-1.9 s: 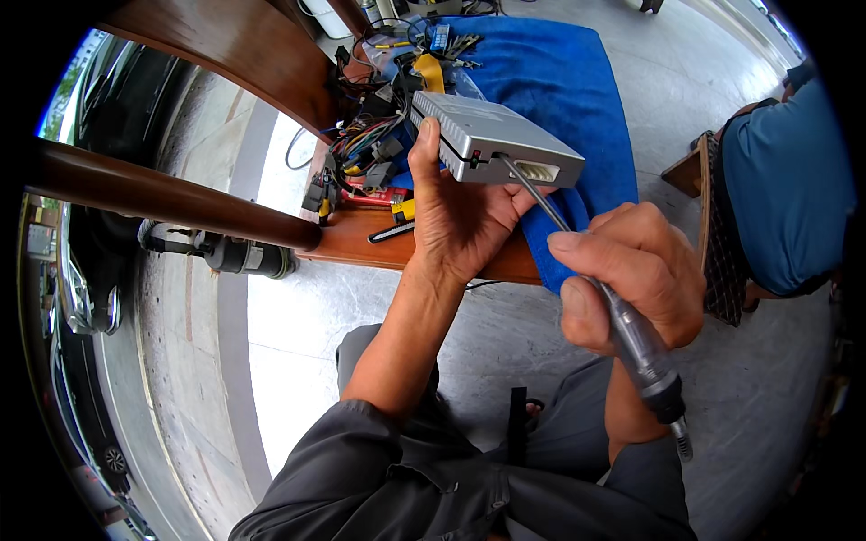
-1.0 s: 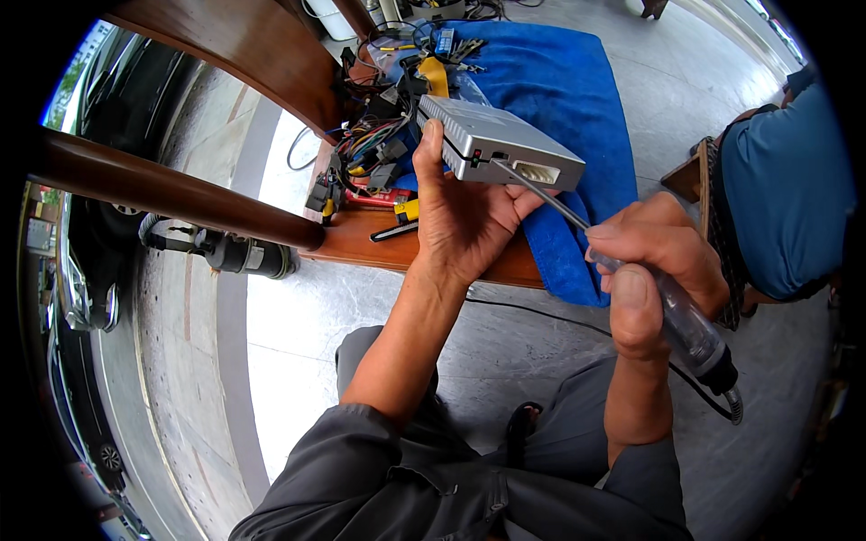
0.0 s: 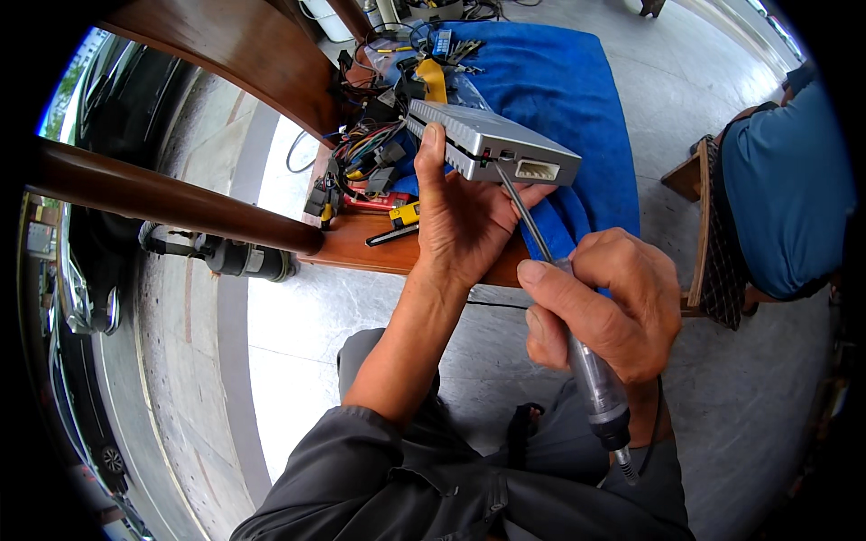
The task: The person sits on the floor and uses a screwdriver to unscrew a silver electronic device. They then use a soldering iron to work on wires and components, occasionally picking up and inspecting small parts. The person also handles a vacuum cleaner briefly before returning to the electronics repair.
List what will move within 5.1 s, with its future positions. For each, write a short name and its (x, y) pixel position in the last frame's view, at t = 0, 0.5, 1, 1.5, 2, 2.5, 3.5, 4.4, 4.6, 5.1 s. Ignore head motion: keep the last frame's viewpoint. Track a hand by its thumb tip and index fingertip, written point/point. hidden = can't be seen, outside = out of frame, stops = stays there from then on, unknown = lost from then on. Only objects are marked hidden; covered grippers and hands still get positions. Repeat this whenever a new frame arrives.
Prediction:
silver electronic module box: (494, 143) (494, 142) (491, 143) (488, 144) (495, 156) (518, 143) (522, 149) (541, 153) (548, 156) (570, 135)
clear-handled circuit test probe: (575, 325) (586, 329) (657, 308) (562, 204) (538, 235) (616, 210) (611, 173) (623, 163) (622, 162) (638, 159)
left hand: (422, 127)/(502, 122) (418, 128)/(503, 124) (411, 126)/(502, 121) (428, 129)/(513, 127) (464, 151)/(506, 145) (512, 163)/(533, 146) (506, 147)/(527, 146) (528, 164)/(532, 131) (531, 162)/(538, 134) (555, 175)/(554, 153)
right hand: (521, 295)/(530, 267) (530, 286)/(538, 261) (609, 381)/(649, 242) (503, 203)/(519, 147) (512, 220)/(509, 195) (588, 173)/(585, 141) (567, 138)/(568, 120) (593, 128)/(583, 111) (586, 131)/(578, 110) (614, 122)/(607, 107)

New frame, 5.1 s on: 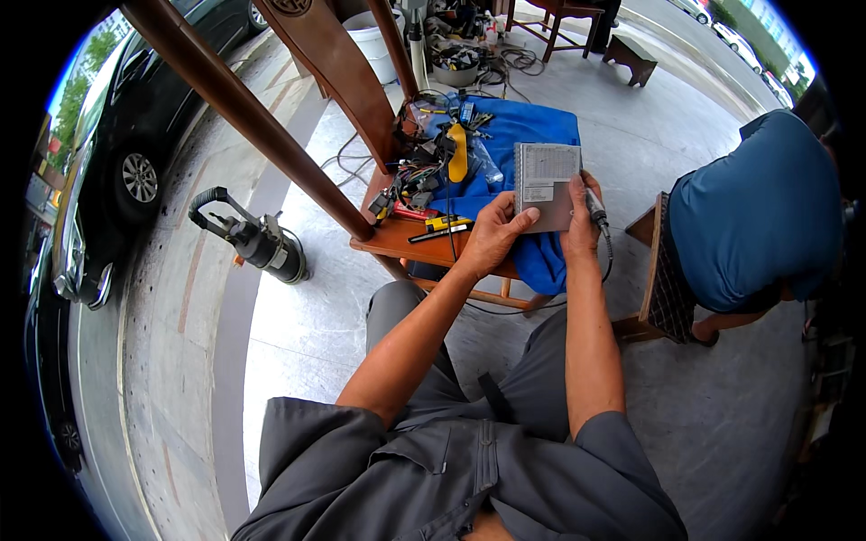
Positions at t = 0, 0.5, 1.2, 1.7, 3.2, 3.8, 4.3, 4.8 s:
silver electronic module box: (547, 187) (549, 186) (551, 181) (551, 181) (536, 183) (536, 180) (533, 177) (546, 160)
left hand: (534, 210)/(535, 197) (537, 207)/(543, 198) (544, 212)/(545, 198) (539, 210)/(544, 200) (533, 203)/(537, 199) (535, 203)/(531, 191) (530, 202)/(530, 189) (535, 167)/(540, 174)
right hand: (577, 179)/(575, 169) (592, 182)/(585, 169) (591, 178)/(583, 168) (595, 180)/(579, 168) (577, 182)/(571, 166) (579, 181)/(578, 173) (607, 185)/(599, 176) (626, 194)/(602, 173)

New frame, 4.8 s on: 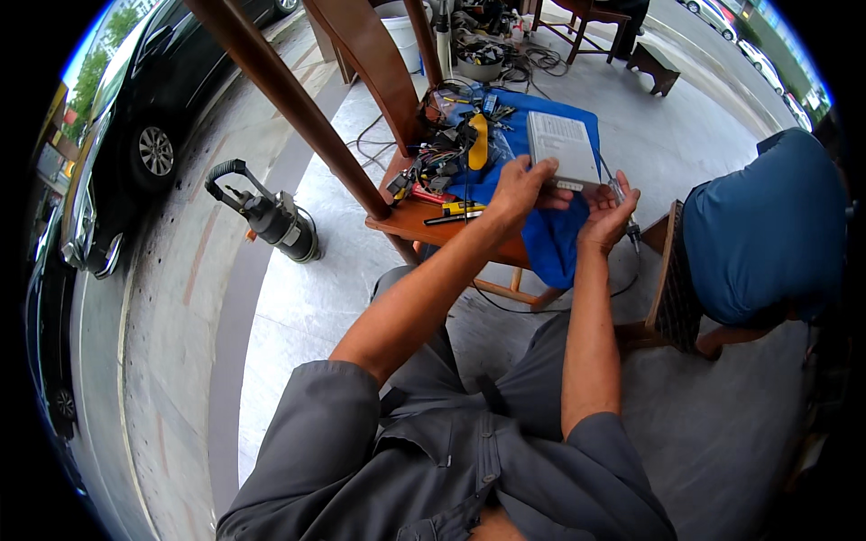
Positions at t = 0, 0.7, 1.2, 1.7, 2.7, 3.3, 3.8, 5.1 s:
silver electronic module box: (563, 150) (545, 144) (546, 144) (566, 145) (551, 125) (544, 136) stops
clear-handled circuit test probe: (622, 203) (612, 197) (610, 197) (619, 198) (602, 195) (593, 197) stops
bundle of wires and connectors: (436, 162) (436, 162) (436, 162) (436, 162) (436, 162) (436, 162) (436, 162) (443, 146)
left hand: (552, 158)/(556, 167) (534, 145)/(532, 153) (536, 148)/(524, 153) (551, 155)/(552, 156) (530, 123)/(534, 129) (515, 151)/(510, 147) (528, 172)/(515, 164) (427, 144)/(420, 140)
right hand: (639, 192)/(617, 172) (631, 187)/(602, 166) (625, 184)/(599, 166) (629, 184)/(621, 168) (591, 168)/(605, 159) (583, 167)/(592, 156) (584, 169)/(589, 159) (581, 168)/(584, 159)

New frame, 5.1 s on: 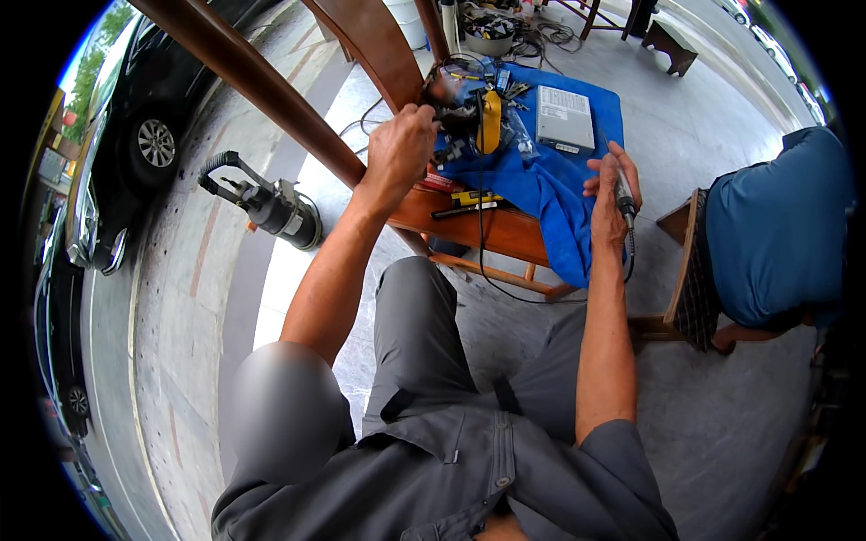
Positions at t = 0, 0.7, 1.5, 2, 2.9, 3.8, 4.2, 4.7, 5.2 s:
clear-handled circuit test probe: (621, 189) (622, 188) (620, 184) (618, 185) (614, 180) (606, 191) (601, 182) (594, 180) (604, 187)
bundle of wires and connectors: (453, 128) (466, 117) (458, 126) stops
yellow utility knife: (472, 197) (472, 197) (457, 185) (447, 186) (429, 188) stops
left hand: (435, 126)/(427, 122) (463, 160)/(459, 147) (440, 193)/(435, 178) (451, 208)/(454, 195) (418, 220)/(424, 206) (468, 212)/(458, 189) (479, 209)/(481, 171) (478, 203)/(481, 176) (487, 204)/(483, 173)
right hand: (607, 156)/(609, 145) (605, 156)/(604, 145) (602, 154)/(601, 143) (598, 155)/(599, 145) (596, 154)/(597, 144) (591, 158)/(593, 147) (587, 160)/(593, 147) (579, 161)/(588, 144) (588, 162)/(592, 145)

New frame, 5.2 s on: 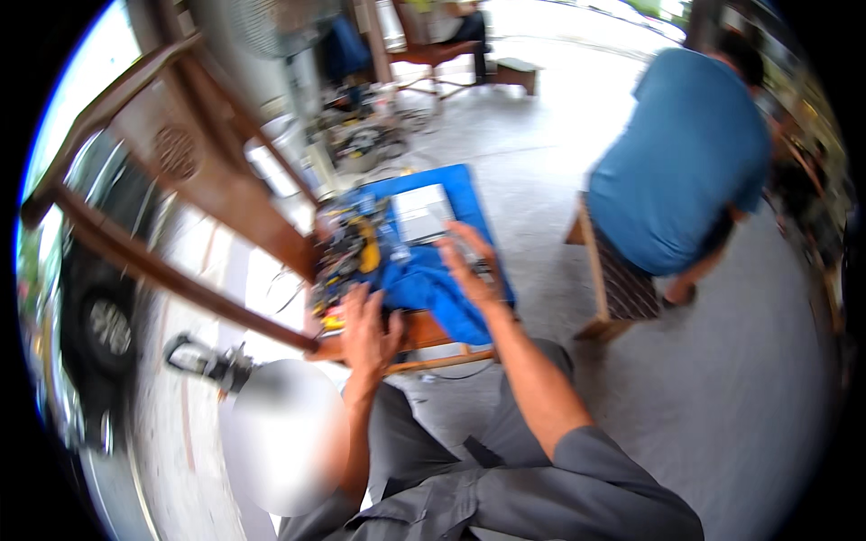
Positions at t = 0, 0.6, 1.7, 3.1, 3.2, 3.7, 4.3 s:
clear-handled circuit test probe: (470, 256) (475, 248) (471, 250) (466, 250) (468, 249) (473, 249) (480, 241)
alligator clip on black lead: hidden hidden hidden (361, 227) (364, 226) (405, 249) (423, 275)
left hand: (389, 315)/(374, 293) (388, 308)/(369, 280) (380, 214)/(354, 216) (364, 211)/(347, 233) (359, 212)/(343, 233) (405, 266)/(402, 270) (431, 295)/(423, 296)
right hand: (445, 245)/(446, 227) (451, 238)/(449, 223) (447, 241)/(447, 222) (444, 239)/(441, 225) (445, 239)/(441, 225) (447, 237)/(445, 223) (471, 226)/(456, 224)

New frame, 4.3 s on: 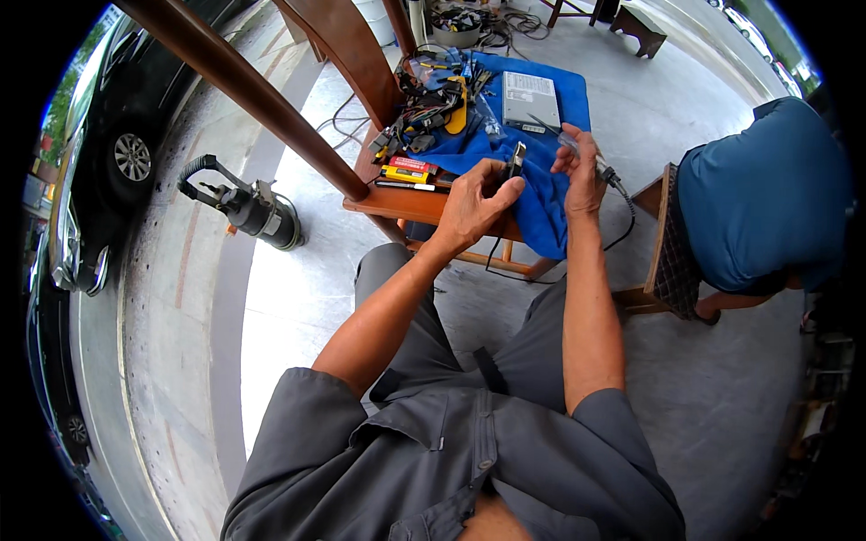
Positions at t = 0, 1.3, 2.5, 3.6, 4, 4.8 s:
alligator clip on black lead: (517, 160) (482, 156) (449, 167) (485, 169) stops
left hand: (520, 183)/(506, 182) (486, 173)/(484, 181) (468, 170)/(473, 184) (506, 166)/(496, 185) stops
right hand: (586, 135)/(564, 127) (554, 139)/(557, 124) (567, 135)/(548, 129) (589, 131)/(567, 125) (605, 133)/(574, 124) (602, 132)/(577, 125)

